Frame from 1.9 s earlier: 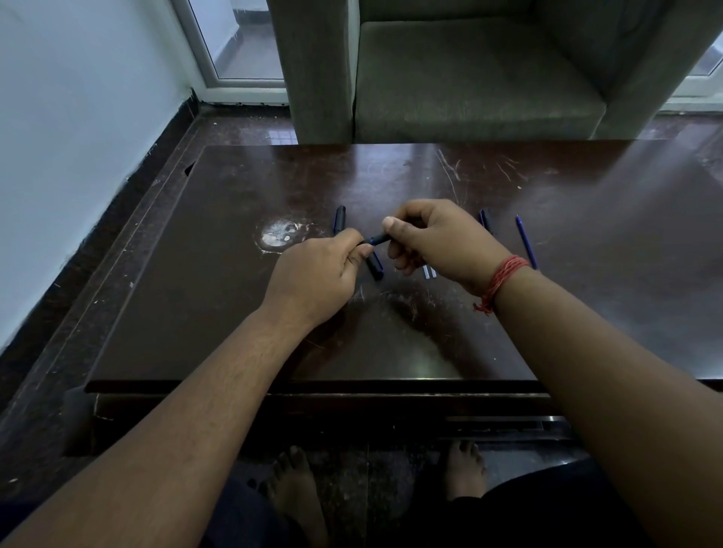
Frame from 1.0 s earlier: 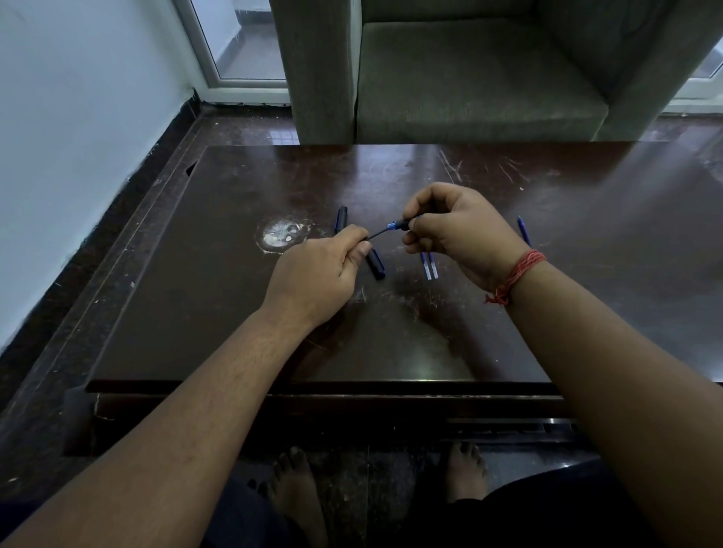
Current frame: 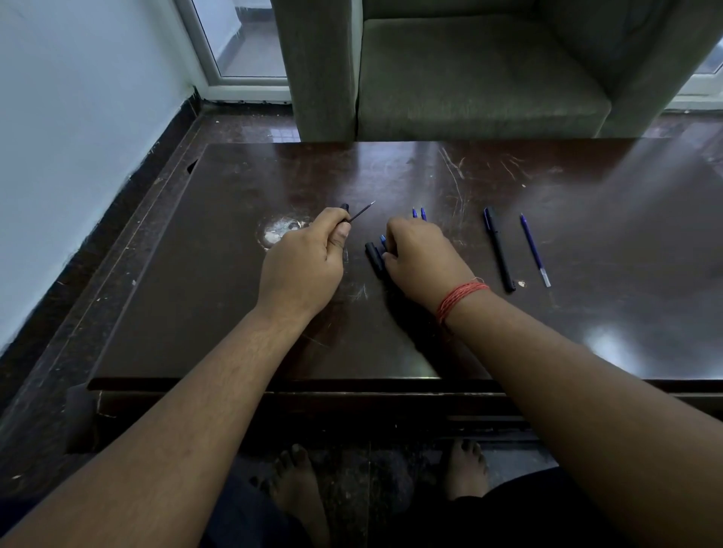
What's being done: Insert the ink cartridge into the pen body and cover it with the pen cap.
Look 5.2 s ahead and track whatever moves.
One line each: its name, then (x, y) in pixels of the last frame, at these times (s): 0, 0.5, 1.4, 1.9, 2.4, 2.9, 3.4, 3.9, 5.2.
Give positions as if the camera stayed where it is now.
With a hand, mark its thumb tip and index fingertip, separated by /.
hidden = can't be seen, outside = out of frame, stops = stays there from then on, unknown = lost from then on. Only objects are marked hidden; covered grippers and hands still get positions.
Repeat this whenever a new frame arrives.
black pen body: (345, 223) (347, 224) (360, 228) (357, 230) (355, 231) (355, 230) (352, 232) stops
thin black and clear ink refill: (360, 212) (365, 215) (407, 203) (559, 233) (559, 259) (555, 253) (552, 242) stops
left hand: (341, 220)/(346, 217) (342, 223)/(346, 221) (356, 227)/(361, 226) (355, 227)/(360, 228) (352, 229)/(358, 228) (352, 229)/(358, 228) (355, 230)/(353, 233) (356, 230)/(349, 241) (354, 230)/(347, 243)
right hand: (391, 247)/(395, 245) (402, 236)/(406, 238) (441, 172)/(441, 178) (539, 188)/(546, 200) (533, 214)/(546, 227) (542, 206)/(554, 226) (444, 211)/(458, 220) (436, 230)/(442, 236) (431, 226)/(439, 224)

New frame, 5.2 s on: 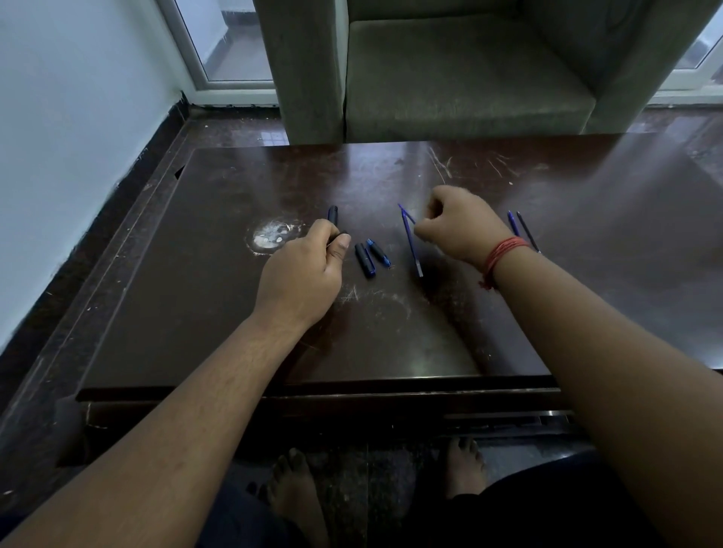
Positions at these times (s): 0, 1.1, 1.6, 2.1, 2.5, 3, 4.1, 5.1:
black pen body: (336, 236) (344, 231) (343, 231) (340, 230) (342, 232) (346, 236) (354, 241) (358, 242)
black and blue pen grip tip: (380, 253) (380, 253) (376, 250) (399, 196) (405, 185) (401, 193) (375, 227) (382, 227)
blue ink refill: (411, 218) (371, 198) (363, 211) (360, 210) (362, 213) (367, 218) hidden hidden
left hand: (342, 232)/(335, 246) (348, 235)/(346, 243) (345, 235)/(342, 244) (342, 234)/(340, 243) (344, 236)/(341, 244) (348, 240)/(343, 250) (355, 247)/(351, 257) (358, 248)/(351, 254)
right hand: (419, 225)/(427, 224) (402, 183)/(397, 194) (379, 252)/(392, 247) (405, 210)/(415, 205) (425, 185)/(424, 180) (424, 188)/(417, 184) (388, 219)/(378, 215) (377, 228)/(382, 222)

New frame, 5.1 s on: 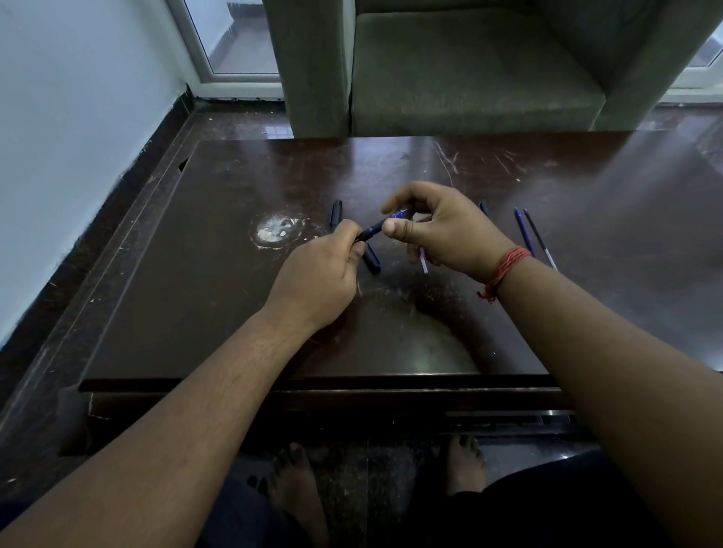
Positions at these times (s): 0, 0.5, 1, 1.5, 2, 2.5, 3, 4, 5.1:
black pen body: (363, 236) (366, 239) (366, 239) (367, 240) (364, 237) (333, 222) (338, 225) (356, 236) (365, 224)
black and blue pen grip tip: (387, 221) (392, 223) (381, 229) (381, 230) (378, 229) (353, 204) (356, 208) hidden hidden
black pen cap: (372, 259) (372, 259) (372, 259) (372, 259) (372, 259) (366, 252) (383, 222) (386, 212) (385, 192)
left hand: (362, 242)/(356, 249) (364, 244)/(357, 249) (364, 244)/(358, 249) (362, 243)/(359, 248) (352, 239)/(351, 243) (328, 223)/(323, 230) (332, 228)/(329, 235) (348, 235)/(343, 239) (361, 230)/(352, 237)
right hand: (382, 222)/(387, 217) (384, 229)/(381, 220) (384, 217)/(389, 228) (386, 219)/(388, 231) (381, 212)/(387, 230) (366, 253)/(385, 244) (389, 229)/(401, 223) (407, 201)/(397, 197) (367, 208)/(377, 199)

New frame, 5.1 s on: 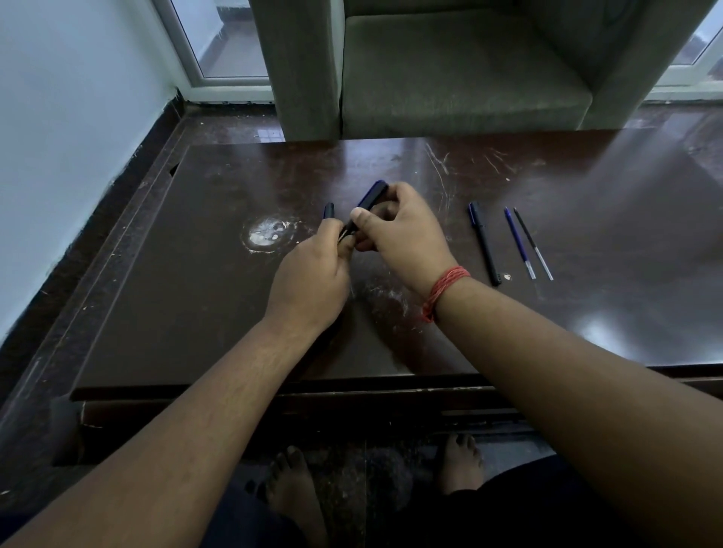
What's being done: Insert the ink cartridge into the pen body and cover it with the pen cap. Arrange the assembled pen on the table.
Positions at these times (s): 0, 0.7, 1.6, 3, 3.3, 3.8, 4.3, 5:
black pen body: (349, 228) (462, 240) stops
black pen cap: (373, 195) (458, 209) (456, 217) stops
black pen body: (325, 237) (325, 237) (326, 243) (355, 244) (351, 248) (339, 253) (317, 231) (325, 238)
black pen cap: (329, 210) (329, 210) (329, 216) (375, 238) (378, 233) (387, 226) (367, 246) (378, 258)
black and blue pen grip tip: hidden hidden hidden hidden hidden (358, 242) (326, 218) (335, 224)
left hand: (352, 233)/(343, 240) (326, 236)/(320, 244) (334, 255)/(313, 264) (353, 251)/(350, 249) (358, 247)/(346, 259) (363, 241)/(324, 273) (321, 228)/(314, 249) (331, 235)/(321, 251)
right hand: (358, 211)/(368, 201) (459, 214)/(472, 206) (475, 185)/(487, 190) (365, 237)/(361, 239) (358, 232)/(360, 248) (374, 225)/(368, 230) (373, 244)/(371, 239) (384, 204)/(398, 211)

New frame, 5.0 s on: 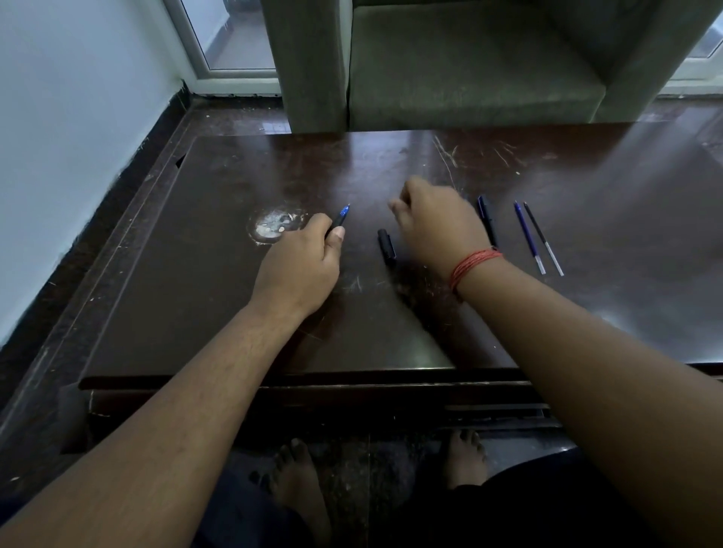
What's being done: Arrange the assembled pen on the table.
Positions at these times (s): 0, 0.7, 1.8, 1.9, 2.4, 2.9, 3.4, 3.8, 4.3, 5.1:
black pen body: (333, 228) (361, 239) (354, 228) (354, 227) (354, 225) (355, 226) (354, 225) (331, 214) (330, 214) (346, 221)
black and blue pen grip tip: (342, 216) (372, 238) (368, 220) (373, 217) (374, 215) (377, 215) (386, 206) (401, 199) (359, 244) (361, 252)
blue ink refill: hidden hidden hidden hidden hidden hidden (365, 219) (349, 198) (347, 198) (369, 204)
left hand: (338, 226)/(328, 242) (361, 237)/(355, 240) (348, 222)/(347, 237) (349, 221)/(347, 239) (349, 220)/(345, 239) (348, 222)/(348, 235) (348, 221)/(357, 220) (324, 210)/(333, 210) (324, 211)/(330, 212) (342, 217)/(346, 214)
right hand: (392, 195)/(406, 203) (374, 223)/(380, 245) (373, 214)/(379, 219) (379, 223)/(374, 215) (385, 223)/(373, 208) (386, 217)/(376, 203) (402, 201)/(394, 198) (408, 205)/(416, 203) (353, 244)/(365, 239) (371, 192)/(367, 210)

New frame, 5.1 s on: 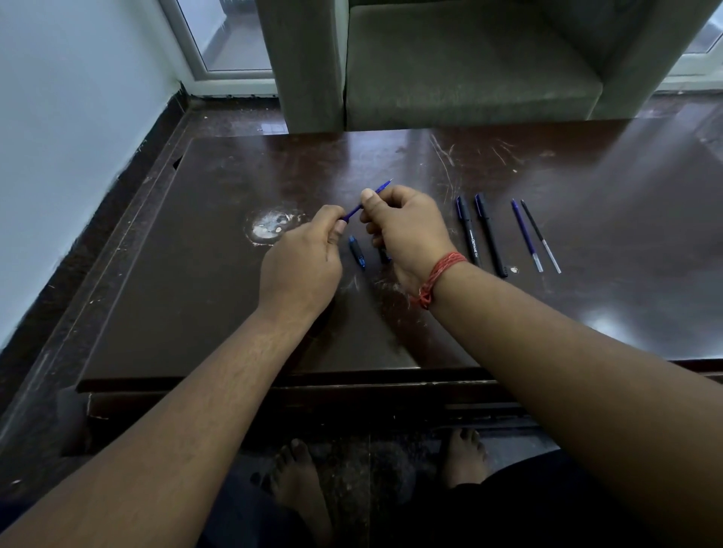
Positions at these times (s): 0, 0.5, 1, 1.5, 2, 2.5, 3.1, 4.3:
blue ink refill: (416, 252) (416, 252) (416, 252) (416, 252) (416, 252) (416, 252) (402, 233) (410, 217)
blue ink refill: (364, 203) (500, 170) (547, 217) (555, 235) stops
right hand: (367, 192)/(363, 209) (503, 140)/(498, 147) (536, 200)/(548, 207) (542, 203)/(555, 211) (494, 183)/(507, 189) (433, 219)/(434, 214) (415, 217)/(418, 219) (419, 227)/(424, 236)

